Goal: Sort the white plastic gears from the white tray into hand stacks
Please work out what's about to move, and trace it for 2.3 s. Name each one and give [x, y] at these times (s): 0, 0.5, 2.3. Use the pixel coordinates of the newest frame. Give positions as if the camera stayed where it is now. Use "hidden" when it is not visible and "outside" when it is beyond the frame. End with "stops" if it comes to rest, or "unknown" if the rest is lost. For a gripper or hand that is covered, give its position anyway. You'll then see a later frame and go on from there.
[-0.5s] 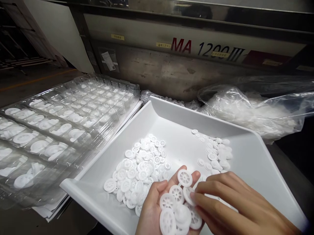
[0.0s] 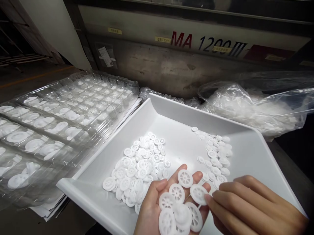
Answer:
handful of white plastic gears: [179, 207] [178, 208] [178, 223]

